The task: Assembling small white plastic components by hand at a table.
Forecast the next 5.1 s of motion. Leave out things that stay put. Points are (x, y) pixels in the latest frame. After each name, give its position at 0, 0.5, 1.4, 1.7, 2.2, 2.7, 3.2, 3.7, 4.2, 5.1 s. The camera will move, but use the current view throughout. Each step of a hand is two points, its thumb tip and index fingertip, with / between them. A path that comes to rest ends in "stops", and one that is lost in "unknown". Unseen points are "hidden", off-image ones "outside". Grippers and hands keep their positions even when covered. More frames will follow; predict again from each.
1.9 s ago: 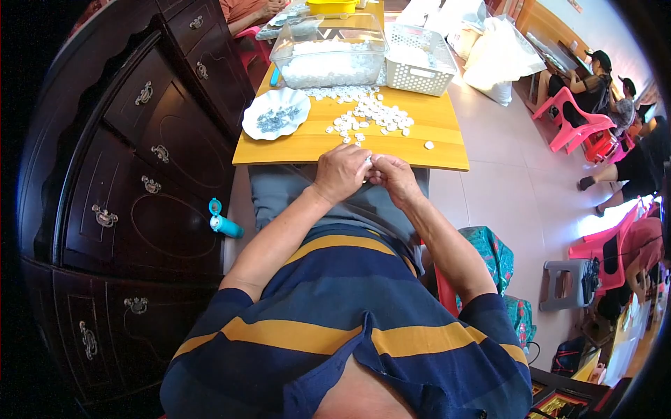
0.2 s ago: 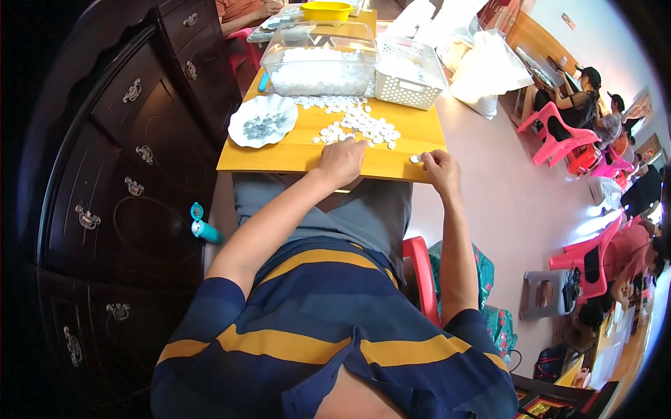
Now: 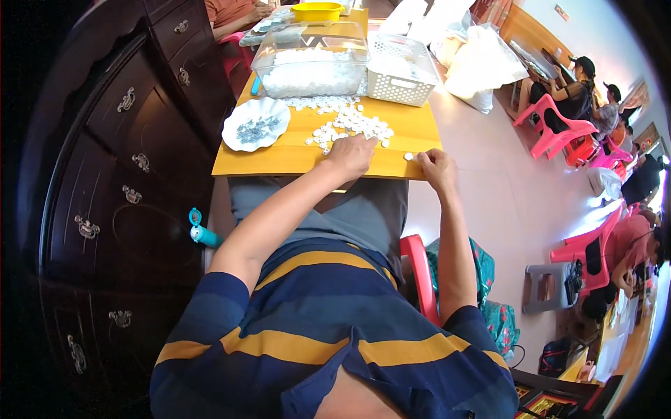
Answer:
small white plastic insert with metal spring: hidden hidden hidden hidden hidden (373, 149) (373, 150) (351, 170) (348, 172) (344, 175)
left hand: (371, 153)/(374, 141) (371, 148)/(371, 147) (381, 176)/(374, 176) (369, 180)/(366, 180) (337, 175)/(334, 176) (336, 173)/(333, 174) (339, 171)/(336, 172) (338, 167)/(340, 168) (339, 168)/(343, 168) unknown
right hand: (422, 154)/(426, 158) (417, 151)/(420, 155) (418, 142)/(419, 144) (388, 145)/(392, 145) (366, 147)/(369, 145) (367, 152)/(372, 151) (368, 153)/(374, 152) (353, 171)/(353, 168) (351, 172)/(353, 166) (348, 176)/(352, 170)

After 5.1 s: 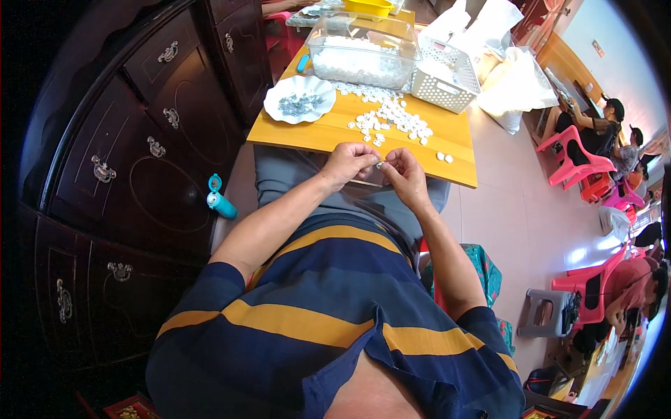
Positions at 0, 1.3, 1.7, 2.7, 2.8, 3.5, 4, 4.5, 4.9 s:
small white plastic insert with metal spring: (380, 164) (405, 152) (426, 145) (423, 146) (423, 145) (419, 145) (416, 146) (391, 155) (383, 160)
round white plastic cap: hidden hidden hidden hidden hidden hidden (389, 158) (371, 148) (372, 152)
right hand: (383, 165)/(388, 160) (405, 153)/(410, 151) (427, 146)/(429, 143) (423, 146)/(425, 143) (423, 146)/(424, 143) (421, 146)/(422, 143) (418, 147)/(418, 144) (394, 156)/(392, 152) (386, 160)/(384, 157)

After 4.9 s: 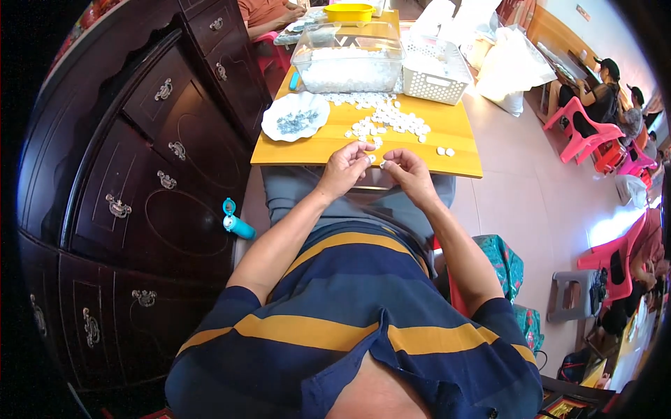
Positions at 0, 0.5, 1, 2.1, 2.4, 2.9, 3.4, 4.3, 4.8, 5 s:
small white plastic insert with metal spring: (384, 163) (392, 152) (388, 151) (390, 157) (381, 164) (378, 167) (378, 165) hidden hidden hidden
round white plastic cap: (371, 158) (390, 177) hidden (373, 158) (369, 156) (372, 160) (375, 164) stops
left hand: (369, 160)/(374, 151) (387, 178)/(389, 175) (393, 189)/(395, 184) (371, 156)/(376, 153) (366, 153)/(372, 149) (367, 156)/(373, 153) (370, 159)/(375, 158) (379, 172)/(380, 157) stops
right hand: (386, 163)/(385, 160) (396, 153)/(395, 149) (393, 153)/(391, 149) (393, 155)/(393, 148) (384, 164)/(385, 155) (380, 168)/(381, 160) (381, 169)/(381, 161) (383, 165)/(384, 158) (384, 163)/(379, 169) (384, 162)/(380, 168)

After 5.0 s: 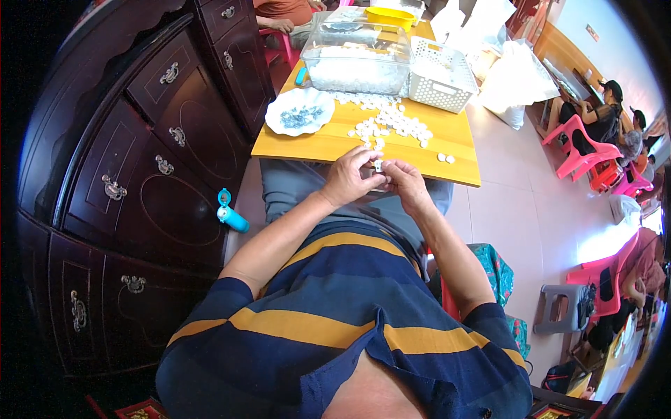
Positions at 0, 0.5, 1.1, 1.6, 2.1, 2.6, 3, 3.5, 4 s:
round white plastic cap: (377, 166) (375, 167) (376, 167) hidden hidden hidden (444, 152) stops
left hand: (381, 176)/(381, 159) (378, 172)/(379, 163) (378, 171)/(378, 163) (372, 170)/(371, 160) (369, 168)/(369, 164) stops
right hand: (385, 163)/(380, 169) (384, 165)/(379, 170) (384, 166)/(379, 173) (426, 154)/(431, 158) (423, 138)/(422, 135) (412, 144)/(411, 143) (404, 154)/(409, 154) stops

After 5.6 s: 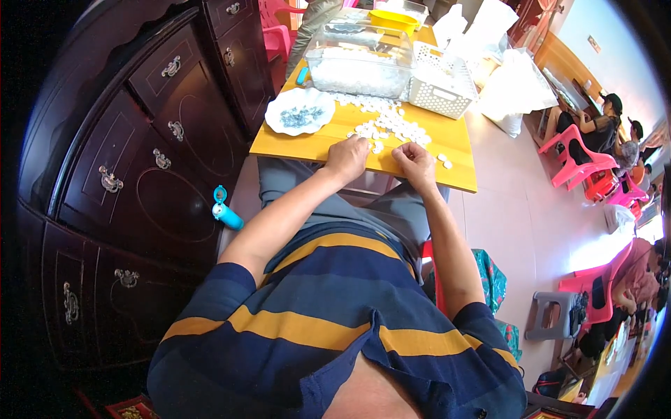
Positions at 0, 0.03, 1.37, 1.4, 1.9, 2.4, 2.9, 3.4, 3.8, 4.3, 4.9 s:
left hand: (368, 151)/(364, 150) (368, 152)/(364, 150) (366, 166)/(366, 152) (366, 165)/(366, 151) (358, 159)/(356, 149) (357, 160)/(355, 149) (358, 161)/(356, 150) (361, 165)/(360, 161) (361, 165)/(361, 163) (359, 157)/(357, 150) (359, 158)/(356, 151)
right hand: (395, 152)/(399, 155) (394, 153)/(397, 155) (373, 166)/(374, 172) (373, 166)/(374, 172) (381, 162)/(379, 153) (379, 162)/(381, 160) (380, 160)/(385, 159) (374, 157)/(373, 159) (368, 161)/(368, 161) (375, 156)/(371, 157) (369, 161)/(366, 162)

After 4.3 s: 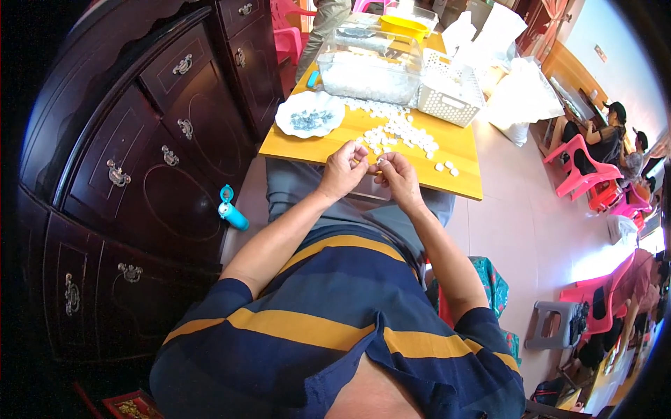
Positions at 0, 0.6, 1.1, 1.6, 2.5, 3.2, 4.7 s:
small white plastic insert with metal spring: (380, 162) (373, 166) (374, 165) (372, 167) (371, 168) (370, 168) (395, 153)
left hand: (366, 162)/(364, 155) (366, 163)/(364, 156) (366, 162)/(363, 155) (367, 164)/(363, 156) (367, 163)/(365, 156) (366, 165)/(367, 155) (373, 137)/(371, 134)
right hand: (382, 161)/(378, 162) (377, 166)/(374, 167) (377, 165)/(374, 167) (376, 166)/(374, 168) (373, 168)/(372, 172) (376, 165)/(373, 168) (395, 152)/(391, 152)

